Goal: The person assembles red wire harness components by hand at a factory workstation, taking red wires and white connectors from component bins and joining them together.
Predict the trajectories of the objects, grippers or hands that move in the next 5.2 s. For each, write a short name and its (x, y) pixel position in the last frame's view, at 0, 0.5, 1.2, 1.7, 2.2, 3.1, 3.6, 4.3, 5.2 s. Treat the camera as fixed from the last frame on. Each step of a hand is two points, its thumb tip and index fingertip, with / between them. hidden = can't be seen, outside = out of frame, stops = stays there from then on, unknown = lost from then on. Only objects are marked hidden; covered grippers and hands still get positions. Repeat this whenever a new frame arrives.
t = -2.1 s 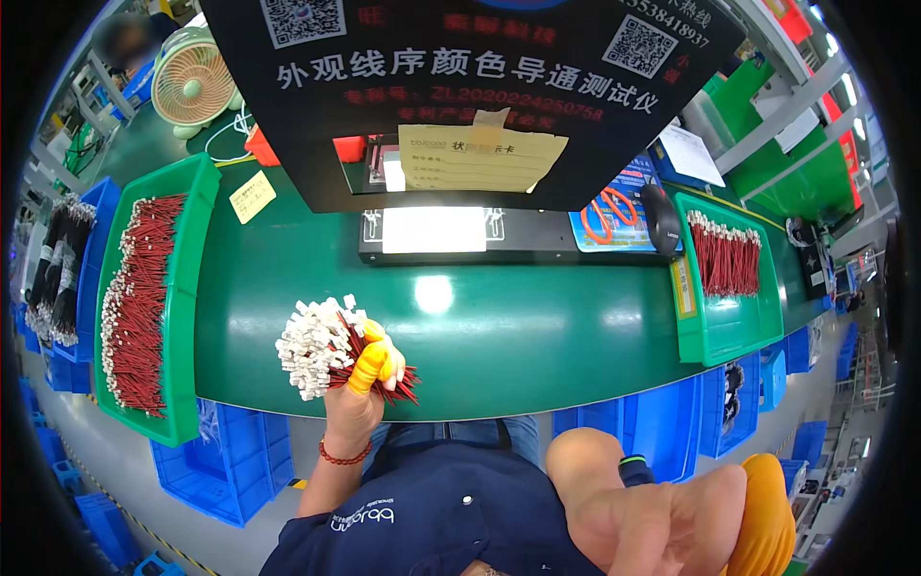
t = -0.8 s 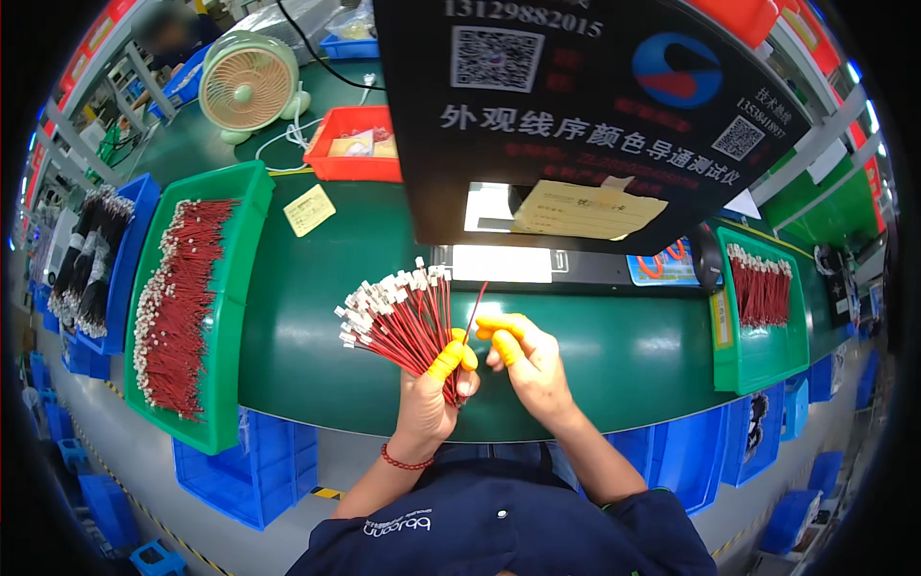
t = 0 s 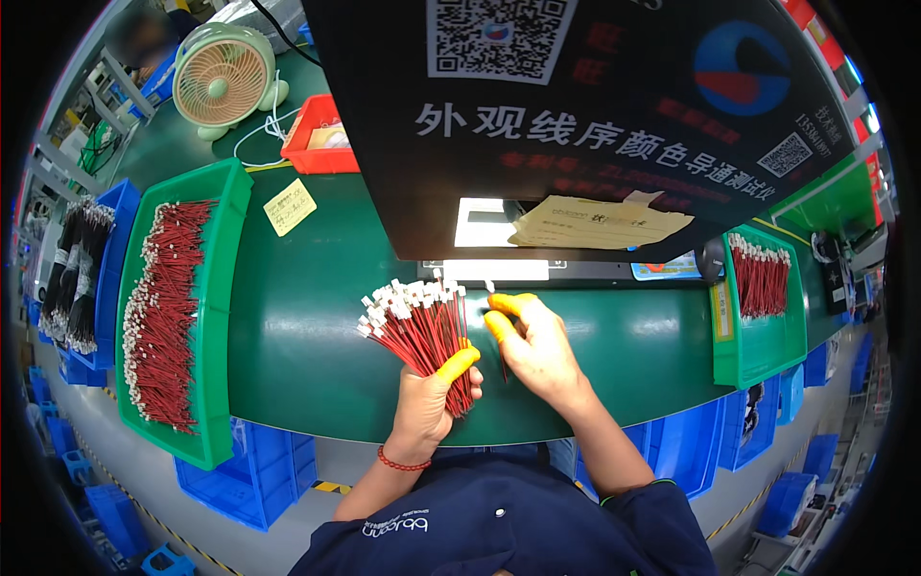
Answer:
bundle of red wires with white connectors: (424, 337) (420, 336) (424, 343) (420, 342) (413, 336) (418, 338) (417, 340) (414, 338) (365, 353)
red wire with white connector: hidden (463, 315) (503, 334) (511, 335) hidden hidden hidden hidden hidden
red wire with white connector: hidden hidden (462, 310) (471, 313) (513, 330) (507, 337) (526, 329) hidden hidden
red wire with white connector: hidden hidden hidden hidden hidden (468, 316) (506, 334) hidden hidden
left hand: (468, 354)/(466, 341) (462, 352)/(458, 340) (468, 359)/(463, 345) (470, 358)/(462, 348) (447, 353)/(459, 343) (465, 353)/(461, 341) (462, 352)/(458, 340) (464, 350)/(460, 340) (407, 370)/(407, 352)
right hand: (494, 310)/(494, 300) (508, 287)/(494, 301) (511, 287)/(501, 306) (514, 289)/(502, 311) (511, 283)/(498, 305) (496, 298)/(483, 312) (514, 279)/(502, 302) (508, 274)/(468, 297) (503, 299)/(500, 325)

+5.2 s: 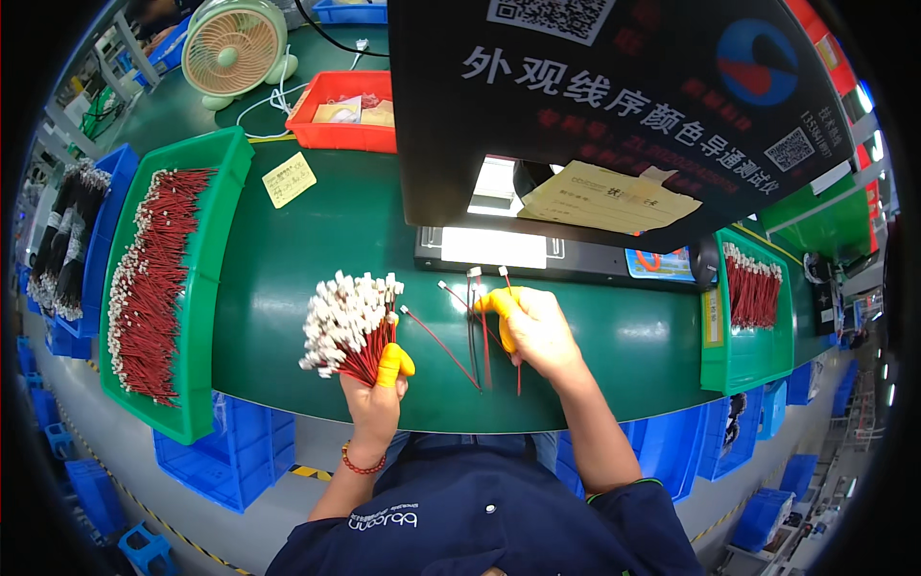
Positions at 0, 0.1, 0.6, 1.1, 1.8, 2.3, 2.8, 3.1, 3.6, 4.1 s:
bundle of red wires with white connectors: (355, 331) (361, 320) (406, 307) (408, 310) (419, 315) (414, 318) (398, 309) (401, 316) (421, 300) (405, 307)
red wire with white connector: hidden hidden (464, 294) (503, 320) hidden hidden hidden hidden hidden hidden
red wire with white connector: hidden hidden hidden hidden (485, 314) (497, 331) (523, 326) (516, 324) hidden hidden
left hand: (397, 351)/(398, 333) (402, 346)/(405, 332) (454, 329)/(450, 320) (458, 332)/(451, 317) (460, 336)/(460, 324) (459, 343)/(459, 331) (429, 337)/(439, 328) (444, 340)/(443, 328) (462, 332)/(472, 318) (435, 327)/(440, 312)
right hand: (499, 286)/(493, 313) (501, 277)/(487, 307) (491, 274)/(485, 287) (503, 274)/(496, 303) (497, 284)/(481, 296) (473, 304)/(469, 317) (511, 280)/(501, 305) (515, 269)/(503, 292) (480, 346)/(474, 373) (483, 332)/(485, 323)

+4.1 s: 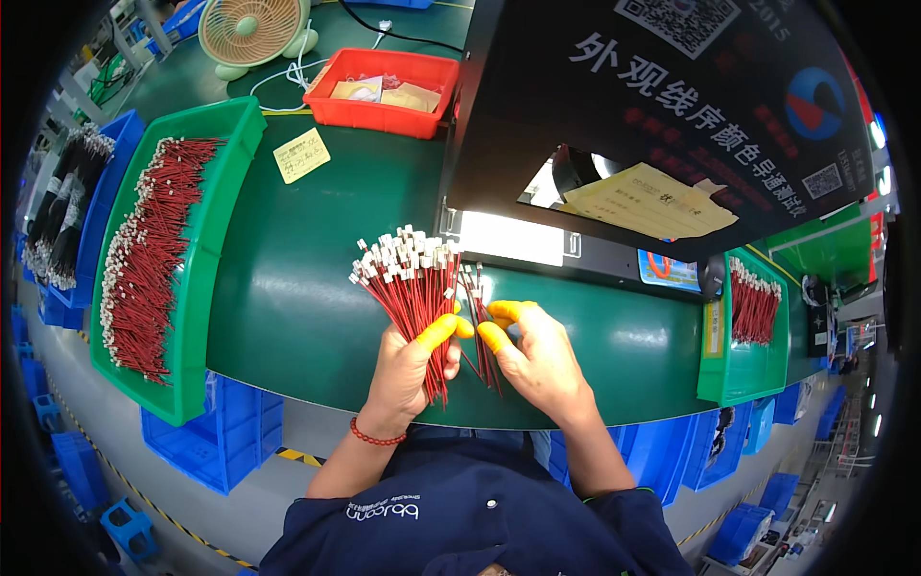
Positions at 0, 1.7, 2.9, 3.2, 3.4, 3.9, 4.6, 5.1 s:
bundle of red wires with white connectors: (414, 294) (429, 309) (421, 304) (425, 306) (421, 305) (411, 305) (427, 306) (417, 342)
red wire with white connector: hidden hidden hidden hidden hidden hidden (480, 293) (510, 311)
left hand: (445, 316)/(450, 301) (472, 328)/(471, 320) (464, 329)/(465, 317) (472, 331)/(472, 316) (464, 330)/(465, 315) (464, 330)/(460, 320) (465, 326)/(470, 324) (411, 358)/(408, 333)
right hand: (493, 325)/(494, 315) (507, 282)/(493, 298) (522, 264)/(499, 283) (495, 289)/(486, 302) (519, 269)/(505, 284) (493, 291)/(493, 289) (506, 273)/(492, 286) (517, 268)/(509, 287)

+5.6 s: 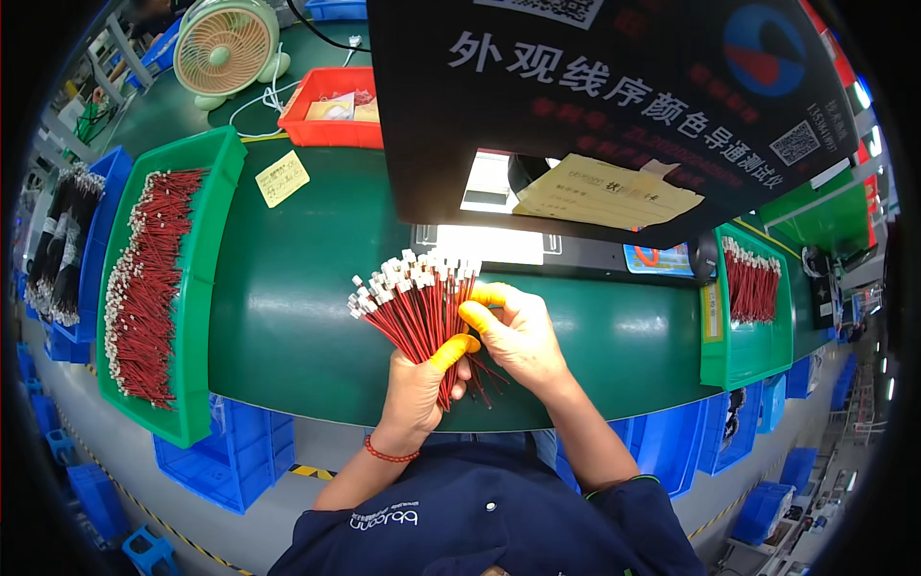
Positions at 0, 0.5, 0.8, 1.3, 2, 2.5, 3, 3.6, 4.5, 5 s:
bundle of red wires with white connectors: (417, 311) (399, 312) (398, 312) (414, 314) (416, 316) (409, 316) (411, 314) (407, 311) stops
red wire with white connector: hidden (495, 322) (507, 310) (515, 321) hidden hidden hidden hidden hidden hidden
red wire with white connector: hidden hidden hidden hidden (502, 320) (520, 312) hidden hidden hidden hidden
red wire with white connector: hidden hidden hidden hidden hidden hidden hidden (500, 319) (519, 317) (521, 318)
right hand: (468, 305)/(460, 302) (510, 277)/(493, 291) (512, 264)/(495, 276) (505, 277)/(493, 293) (501, 272)/(490, 297) (494, 283)/(483, 302) (482, 297)/(495, 283) (501, 272)/(483, 293) (507, 275)/(495, 296) (500, 289)/(496, 312)

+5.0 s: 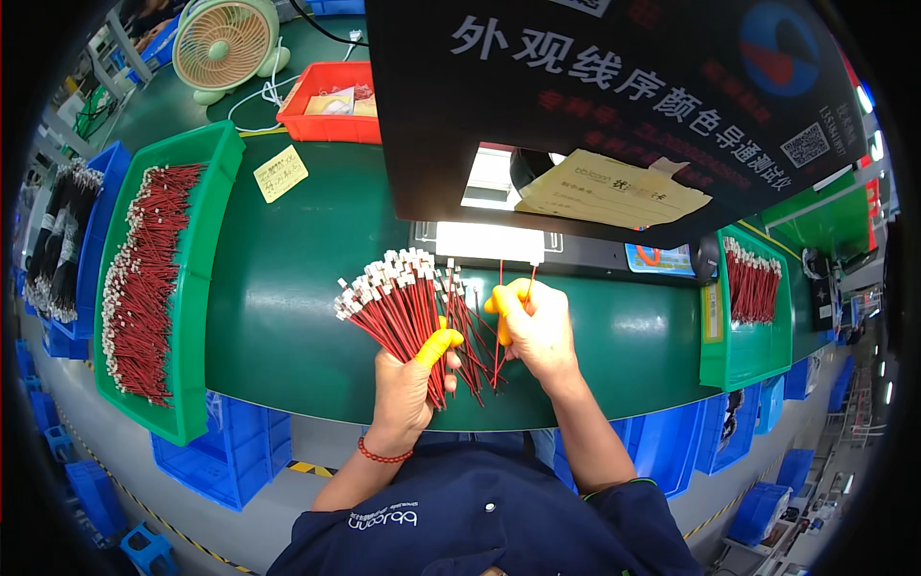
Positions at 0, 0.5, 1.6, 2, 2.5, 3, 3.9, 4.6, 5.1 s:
bundle of red wires with white connectors: (396, 310) (399, 311) (405, 314) (399, 312) (416, 314) (414, 315) (414, 317) (403, 313) (405, 315)
red wire with white connector: hidden hidden hidden hidden hidden hidden (489, 322) (497, 319) (518, 312)
left hand: (445, 333)/(442, 323) (448, 333)/(447, 322) (458, 335)/(456, 326) (441, 330)/(446, 322) (457, 333)/(460, 323) (458, 335)/(462, 327) (458, 333)/(462, 320) (452, 334)/(454, 329) (451, 335)/(452, 323)
right hand: (498, 287)/(494, 310) (479, 306)/(483, 302) (488, 285)/(478, 299) (506, 265)/(497, 282) (469, 302)/(468, 313) (479, 285)/(469, 301) (488, 281)/(480, 305) (482, 285)/(475, 301) (504, 269)/(492, 291)

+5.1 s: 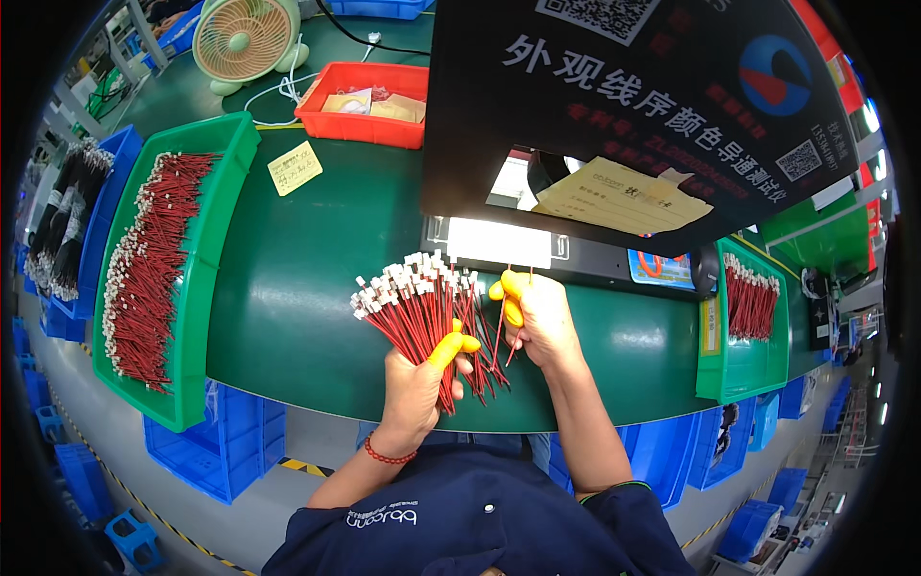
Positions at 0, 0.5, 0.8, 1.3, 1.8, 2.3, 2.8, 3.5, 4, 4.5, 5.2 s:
red wire with white connector: hidden (486, 318) (504, 320) (513, 321) hidden hidden hidden hidden hidden hidden hidden
red wire with white connector: hidden hidden hidden hidden hidden (500, 320) (525, 310) hidden hidden hidden hidden
red wire with white connector: hidden hidden hidden hidden hidden hidden hidden (486, 318) (503, 310) (516, 314) hidden
right hand: (509, 274)/(496, 295) (493, 295)/(482, 312) (510, 266)/(499, 290) (500, 284)/(489, 305) (475, 313)/(473, 311) (508, 270)/(489, 286) (507, 266)/(497, 295) (500, 285)/(484, 298) (517, 266)/(500, 274) (501, 276)/(494, 297) (491, 292)/(482, 313)

